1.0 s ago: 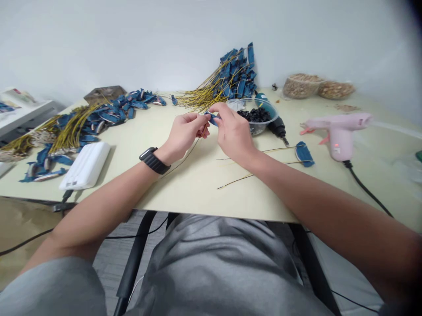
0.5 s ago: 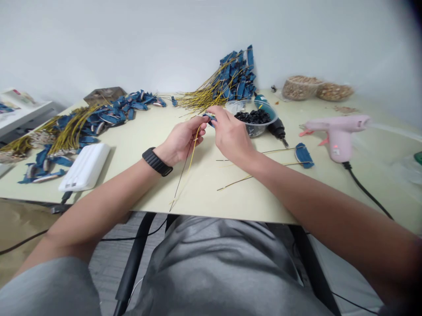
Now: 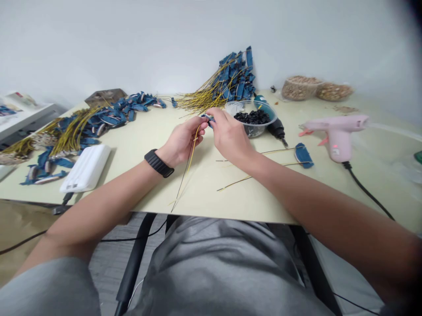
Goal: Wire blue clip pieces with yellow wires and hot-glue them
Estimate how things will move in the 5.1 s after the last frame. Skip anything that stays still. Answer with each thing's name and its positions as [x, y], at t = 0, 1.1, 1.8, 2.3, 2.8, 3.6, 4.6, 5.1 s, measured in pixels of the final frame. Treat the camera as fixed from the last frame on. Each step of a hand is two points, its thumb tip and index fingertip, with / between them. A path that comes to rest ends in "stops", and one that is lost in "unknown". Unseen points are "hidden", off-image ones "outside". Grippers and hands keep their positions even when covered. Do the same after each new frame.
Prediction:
left hand: [208, 115]/[205, 120] [208, 115]/[207, 125] [209, 114]/[206, 116] [211, 116]/[208, 112] [217, 115]/[213, 111] [215, 122]/[215, 113] [216, 117]/[213, 114] [214, 117]/[212, 116]
right hand: [216, 124]/[203, 116] [217, 121]/[203, 116] [219, 118]/[201, 111] [220, 117]/[208, 111] [212, 118]/[213, 114] [214, 121]/[217, 112] [216, 121]/[210, 114] [215, 123]/[209, 116]

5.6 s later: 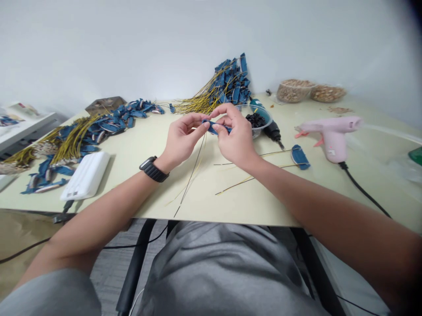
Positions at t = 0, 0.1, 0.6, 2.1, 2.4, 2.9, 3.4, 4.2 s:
left hand: [214, 123]/[210, 121] [211, 119]/[211, 120] [207, 119]/[208, 120] [211, 126]/[208, 120] [213, 129]/[209, 119] [214, 135]/[209, 118] stops
right hand: [213, 126]/[211, 118] [213, 125]/[211, 118] [212, 125]/[209, 120] [213, 124]/[211, 117] [215, 123]/[209, 116] [215, 122]/[211, 116] [210, 122]/[214, 116] [207, 122]/[220, 116]

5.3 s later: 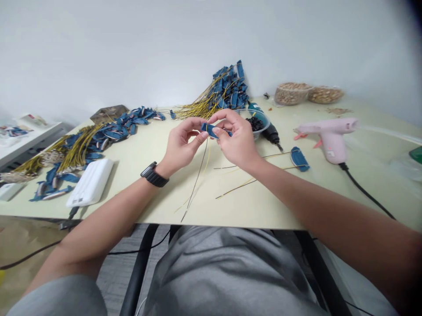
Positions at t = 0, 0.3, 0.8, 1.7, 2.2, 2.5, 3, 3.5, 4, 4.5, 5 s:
left hand: [211, 134]/[209, 126] [212, 131]/[209, 127] [208, 126]/[209, 127] [215, 142]/[209, 126] [216, 140]/[208, 125] [216, 141]/[208, 124] [215, 138]/[207, 124] [214, 134]/[205, 122] [215, 138]/[198, 119] [215, 138]/[206, 136] [217, 136]/[205, 139]
right hand: [212, 129]/[210, 124] [214, 130]/[207, 126] [215, 130]/[206, 126] [210, 128]/[213, 122] [209, 127]/[215, 122] [211, 127]/[215, 123] [213, 125]/[213, 124] [217, 125]/[208, 126] [216, 126]/[200, 124] [220, 125]/[200, 125] [222, 125]/[204, 124]

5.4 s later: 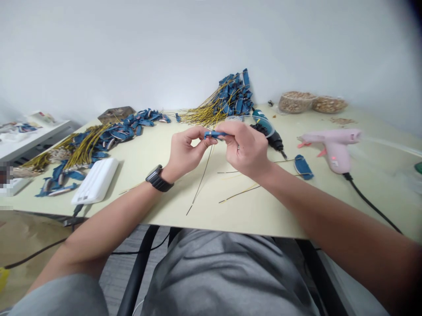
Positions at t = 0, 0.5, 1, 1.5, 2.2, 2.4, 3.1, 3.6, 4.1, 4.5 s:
left hand: [222, 142]/[214, 142] [224, 141]/[214, 142] [224, 142]/[211, 144] [225, 146]/[210, 145] [225, 145]/[212, 145] [224, 144]/[211, 145] [213, 133]/[208, 137] stops
right hand: [226, 133]/[214, 132] [222, 137]/[204, 134] [225, 132]/[209, 125] [215, 138]/[208, 136] [215, 138]/[210, 139] stops

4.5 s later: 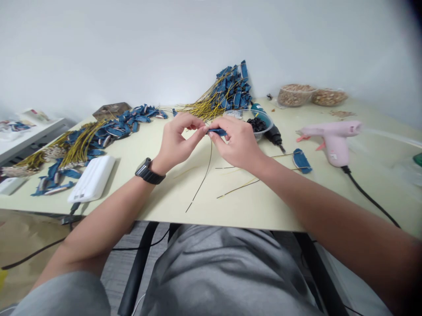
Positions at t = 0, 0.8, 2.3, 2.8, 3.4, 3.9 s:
left hand: [213, 128]/[202, 133] [216, 137]/[212, 126] [215, 138]/[214, 125] [213, 140]/[211, 124] [214, 142]/[210, 124] [216, 138]/[209, 124]
right hand: [212, 134]/[207, 135] [211, 129]/[209, 132] [211, 129]/[217, 131] [207, 127]/[213, 129] [205, 127]/[219, 127] [201, 125]/[219, 127]

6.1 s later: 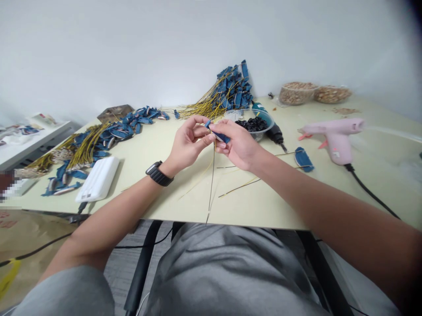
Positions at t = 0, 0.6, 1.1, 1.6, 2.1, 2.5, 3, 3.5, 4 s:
blue clip piece with yellow wire: [218, 133] [219, 133] [219, 132] [219, 132] [217, 130] [212, 124] [217, 134] [220, 140] [223, 144]
left hand: [218, 141]/[208, 126] [219, 135]/[210, 125] [220, 133]/[211, 125] [219, 133]/[211, 125] [220, 125]/[208, 122] [212, 116]/[201, 122] [217, 125]/[206, 136] [222, 135]/[212, 142] [223, 140]/[219, 145]
right hand: [201, 128]/[219, 127] [202, 127]/[220, 127] [204, 123]/[217, 127] [205, 123]/[214, 128] [200, 117]/[215, 126] [216, 103]/[227, 112] [342, 162]/[364, 173] [345, 158]/[348, 158] [319, 144]/[327, 150]

